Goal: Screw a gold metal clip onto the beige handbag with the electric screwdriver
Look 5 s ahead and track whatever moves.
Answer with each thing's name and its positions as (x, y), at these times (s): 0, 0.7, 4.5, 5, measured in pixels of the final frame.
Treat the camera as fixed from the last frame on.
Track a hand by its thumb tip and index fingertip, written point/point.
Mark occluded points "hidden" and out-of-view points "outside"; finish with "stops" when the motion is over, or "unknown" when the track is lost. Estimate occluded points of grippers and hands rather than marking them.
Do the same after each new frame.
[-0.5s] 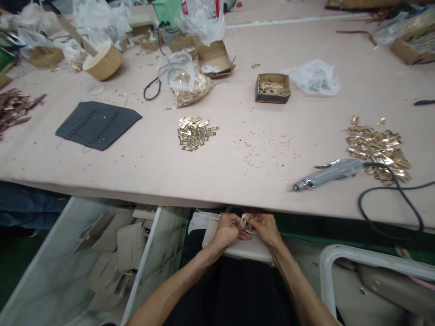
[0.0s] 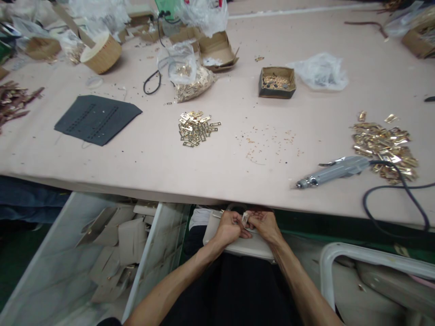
right hand: (247, 219)/(245, 218) (246, 212)/(251, 226) unknown

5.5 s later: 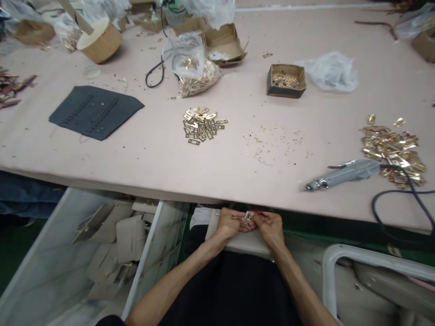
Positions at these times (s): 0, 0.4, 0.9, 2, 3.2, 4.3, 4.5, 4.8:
grey electric screwdriver: (343, 175) (343, 175) (343, 175) (343, 175) (343, 175) (354, 164) (357, 162) (361, 158)
right hand: (251, 213)/(250, 214) (250, 213)/(249, 214) (249, 214)/(248, 213) (250, 215)/(249, 213) (298, 214)/(295, 213) unknown

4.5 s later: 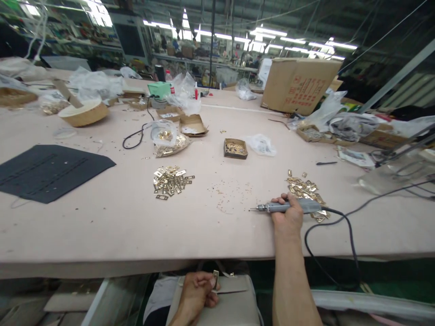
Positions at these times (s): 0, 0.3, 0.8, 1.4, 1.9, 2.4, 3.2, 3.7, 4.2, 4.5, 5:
grey electric screwdriver: (284, 207) (284, 204) (284, 205) (284, 205) (288, 211) (275, 278) (246, 282) (234, 295) (220, 311) (273, 254) (286, 217)
gold metal clip: (215, 279) (215, 278) (215, 277) (215, 278) (214, 280) (214, 287) (214, 287) (213, 288) (215, 287) (216, 286) (215, 280)
beige handbag: (216, 304) (217, 301) (217, 300) (216, 301) (214, 306) (216, 315) (212, 319) (209, 322) (211, 318) (213, 315) (213, 309)
left hand: (217, 276)/(217, 283) (217, 275)/(218, 281) (217, 273)/(217, 280) (217, 273)/(217, 281) (217, 275)/(216, 282) (219, 284)/(218, 289) (214, 289)/(217, 290) (213, 292)/(216, 298) unknown

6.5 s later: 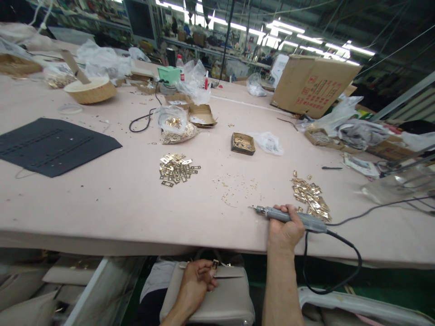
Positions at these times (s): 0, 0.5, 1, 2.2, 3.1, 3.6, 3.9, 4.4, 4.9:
grey electric screwdriver: (292, 217) (294, 221) (295, 224) (297, 227) (297, 227) (296, 226) (306, 239) (272, 281) (257, 285)
beige handbag: (211, 294) (210, 295) (211, 296) (211, 298) (211, 298) (211, 298) (212, 300) (216, 304) (214, 307)
left hand: (219, 268)/(217, 269) (216, 271)/(218, 275) (215, 273)/(217, 278) (213, 274)/(217, 277) (214, 274)/(217, 278) (213, 274)/(217, 276) (215, 272)/(217, 279) (213, 271)/(213, 276) (212, 273)/(212, 277)
right hand: (289, 206)/(297, 211) (290, 210)/(297, 213) (291, 213)/(298, 216) (292, 215)/(299, 217) (292, 215)/(299, 218) (292, 215)/(299, 217) (303, 229)/(309, 230) (262, 270)/(266, 267) (243, 272)/(249, 270)

